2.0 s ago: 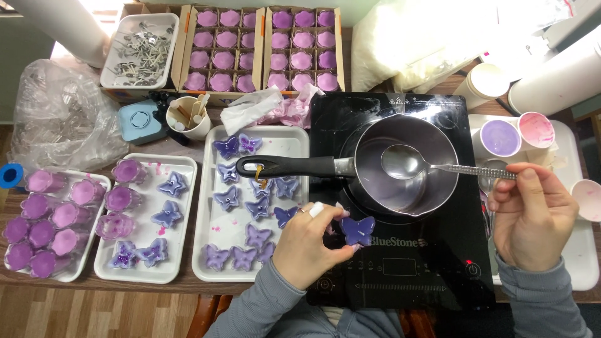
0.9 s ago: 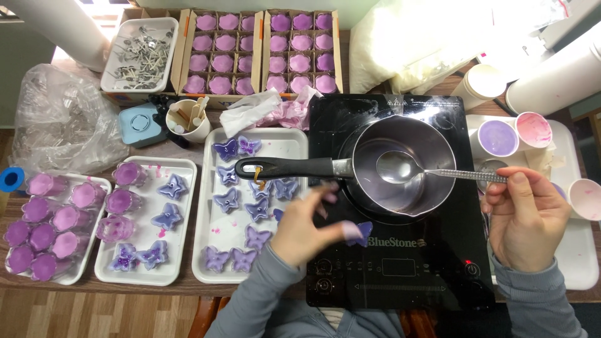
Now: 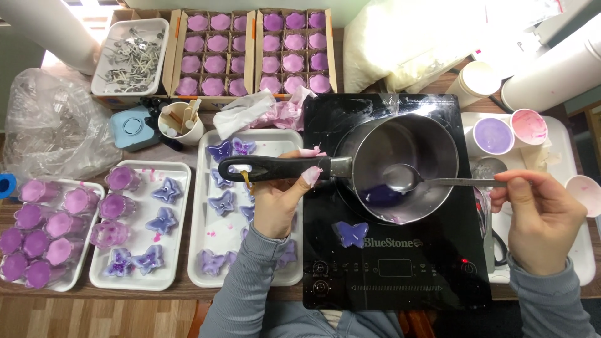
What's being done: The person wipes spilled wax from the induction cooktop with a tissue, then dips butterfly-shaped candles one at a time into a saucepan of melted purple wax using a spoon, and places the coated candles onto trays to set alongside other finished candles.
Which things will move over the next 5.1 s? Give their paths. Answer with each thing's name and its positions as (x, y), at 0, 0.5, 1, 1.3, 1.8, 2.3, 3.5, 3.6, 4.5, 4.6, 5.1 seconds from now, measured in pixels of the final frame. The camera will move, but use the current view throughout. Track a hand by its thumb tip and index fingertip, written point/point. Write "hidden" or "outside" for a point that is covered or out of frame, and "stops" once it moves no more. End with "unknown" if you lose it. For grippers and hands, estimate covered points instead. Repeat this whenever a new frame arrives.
metal spoon: (443, 182) (424, 193) (429, 179) (434, 175) (437, 171) (437, 171) (458, 159) (459, 161) (452, 171) (452, 172) (462, 170)
purple butterfly candle: (352, 234) (352, 234) (352, 234) (352, 234) (352, 234) (354, 233) (370, 196) (374, 192) (377, 182) stops
left hand: (316, 174)/(313, 154) (329, 186)/(326, 162) (312, 169)/(308, 151) (311, 167)/(308, 152) (349, 258)/(339, 201) (348, 250)/(344, 217) (366, 215)/(355, 179) (370, 210)/(359, 175) (377, 197)/(367, 166) stops
right hand: (511, 178)/(500, 180) (481, 189)/(470, 185) (498, 179)/(484, 180) (508, 174)/(492, 177) (512, 171)/(496, 173) (511, 172)/(495, 174) (551, 158)/(531, 161) (553, 157)/(534, 165) (549, 172)/(533, 177) (552, 179)/(536, 183) (566, 183)/(550, 186)

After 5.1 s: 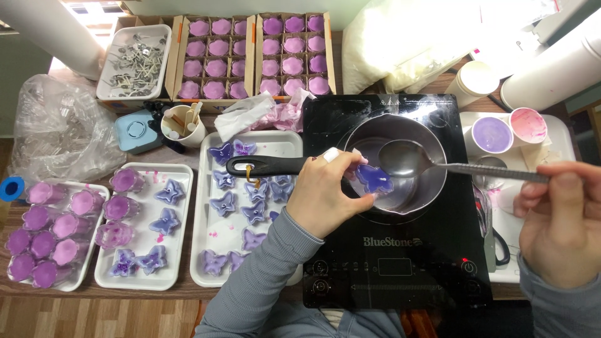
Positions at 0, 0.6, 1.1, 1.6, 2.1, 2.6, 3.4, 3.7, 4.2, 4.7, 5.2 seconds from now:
metal spoon: (460, 168) (431, 168) (410, 170) stops
purple butterfly candle: (374, 178) (369, 184) (361, 191) (344, 205) (313, 221) (280, 228) (235, 235) (228, 232) (225, 227) stops
left hand: (374, 196)/(363, 163) (367, 203)/(355, 168) (359, 211)/(346, 177) (342, 227)/(330, 189) (310, 239)/(297, 201) (278, 248)/(265, 212) (237, 256)/(219, 222) (230, 253)/(215, 220) (225, 247)/(207, 212) (222, 251)/(202, 213) (216, 252)/(197, 214)
right hand: (562, 179)/(547, 183) (491, 163)/(478, 165) (462, 173)/(463, 164) (382, 237)/(395, 181) (334, 241)/(330, 178) (299, 249)/(289, 186) (255, 251)/(239, 197) (247, 249)/(231, 197) (241, 242)/(228, 197) stops

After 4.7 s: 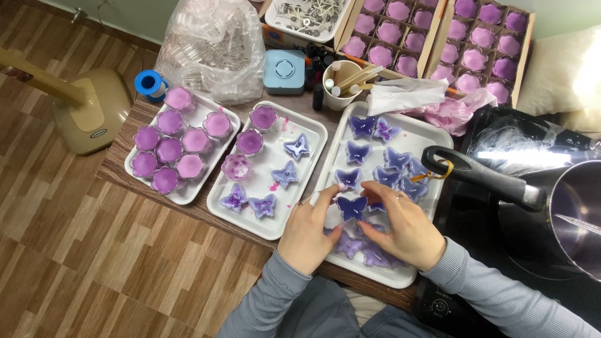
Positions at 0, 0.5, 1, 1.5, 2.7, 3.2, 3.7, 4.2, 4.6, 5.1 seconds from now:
left hand: (339, 229)/(337, 185) (332, 227)/(330, 184) (324, 223)/(328, 183) (326, 219)/(330, 183) (326, 220)/(327, 183) (329, 224)/(328, 188) (330, 225)/(330, 190) (338, 229)/(336, 195) stops
right hand: (362, 227)/(366, 182) (360, 222)/(361, 180) (354, 221)/(353, 181) (354, 220)/(352, 180) (363, 222)/(360, 187) (371, 245)/(368, 199) (372, 238)/(370, 196) (370, 243)/(369, 203) stops

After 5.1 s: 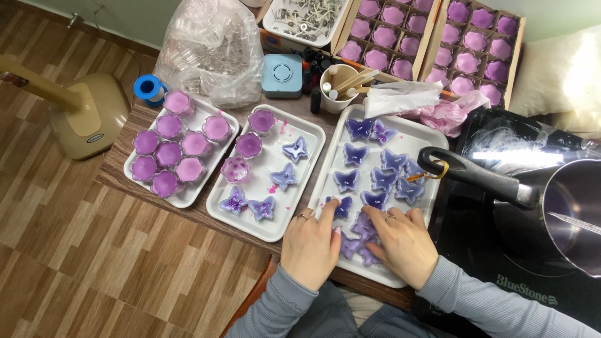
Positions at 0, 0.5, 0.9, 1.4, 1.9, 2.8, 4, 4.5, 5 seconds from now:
steel saucepan with black handle: (569, 216) (569, 216) (569, 216) (569, 216) (569, 216) (569, 216) (586, 231) (600, 236) outside
metal spoon: (575, 222) (575, 222) (575, 222) (575, 222) (575, 222) (575, 222) (593, 242) (575, 256) (544, 247)
purple butterfly candle: (364, 227) (364, 227) (364, 227) (388, 234) (458, 264) (479, 266) stops
left hand: (336, 230)/(334, 198) (335, 231)/(334, 199) (338, 231)/(336, 201) (371, 252)/(372, 213) (445, 281)/(445, 250) (465, 180)/(462, 179) (457, 175)/(454, 159) (462, 180)/(459, 160) (469, 190)/(461, 168)
right hand: (367, 247)/(365, 205) (375, 246)/(366, 206) (354, 232)/(361, 199) (385, 249)/(394, 216) (457, 280)/(467, 250) outside outside outside outside

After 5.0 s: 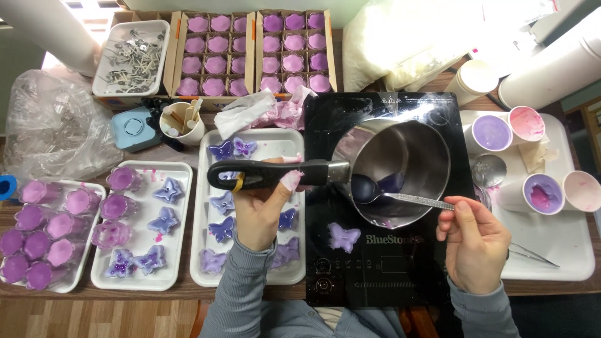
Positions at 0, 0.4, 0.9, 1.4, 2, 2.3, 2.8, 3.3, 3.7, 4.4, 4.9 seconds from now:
metal spoon: (404, 197) (417, 186) (426, 179) (430, 178) (435, 175) (451, 167) (453, 169) (451, 176) (450, 179) (451, 186) (449, 171)
purple butterfly candle: (344, 238) (344, 238) (344, 238) (344, 238) (352, 232) (362, 204) (376, 182) (374, 180) (373, 179) (371, 186) (354, 215)
left hand: (292, 181)/(285, 163) (285, 164)/(289, 156) (291, 164)/(296, 160) (340, 257)/(339, 210) (352, 252)/(342, 207) (363, 222)/(346, 166) (374, 198)/(362, 137) (376, 195)/(364, 134) (375, 196)/(365, 134) (372, 201)/(357, 139) (354, 229)/(340, 172)
right hand: (463, 204)/(451, 199) (489, 196)/(474, 194) (500, 189)/(486, 188) (505, 187)/(491, 188) (512, 188)/(499, 186) (534, 182)/(520, 184) (540, 182)/(524, 186) (542, 186)/(522, 189) (549, 197)/(531, 200) (553, 216)/(538, 216) (539, 186)/(523, 190)

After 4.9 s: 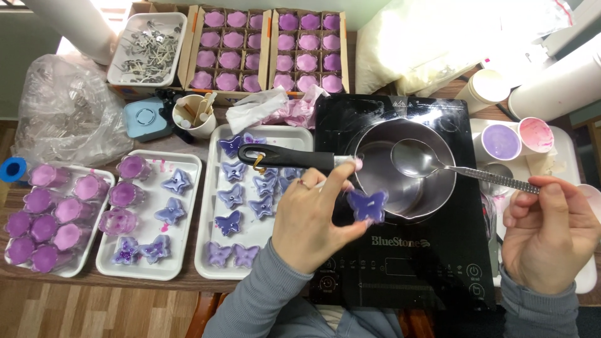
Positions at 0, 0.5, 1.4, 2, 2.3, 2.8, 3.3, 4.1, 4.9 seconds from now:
steel saucepan with black handle: (404, 168) (404, 168) (404, 168) (412, 174) (415, 180) (418, 180) (408, 169) stops
metal spoon: (460, 170) (454, 168) (453, 174) (450, 179) (443, 187) (424, 197) (422, 188) (444, 175) (451, 174)
purple butterfly candle: (367, 206) (353, 232) (359, 232) stops
left hand: (365, 221)/(355, 162) (350, 245)/(345, 197) (316, 177)/(312, 168) (300, 158)/(300, 150) (302, 162)/(294, 144) (312, 170)/(307, 150) (299, 161)/(297, 149) (341, 211)/(332, 186) (355, 247)/(353, 215)
right hand: (550, 189)/(534, 192) (534, 187)/(520, 189) (529, 189)/(515, 192) (522, 182)/(508, 185) (503, 186)/(494, 186) (481, 196)/(473, 193) (488, 196)/(475, 192) (521, 182)/(504, 184) (530, 183)/(512, 183)

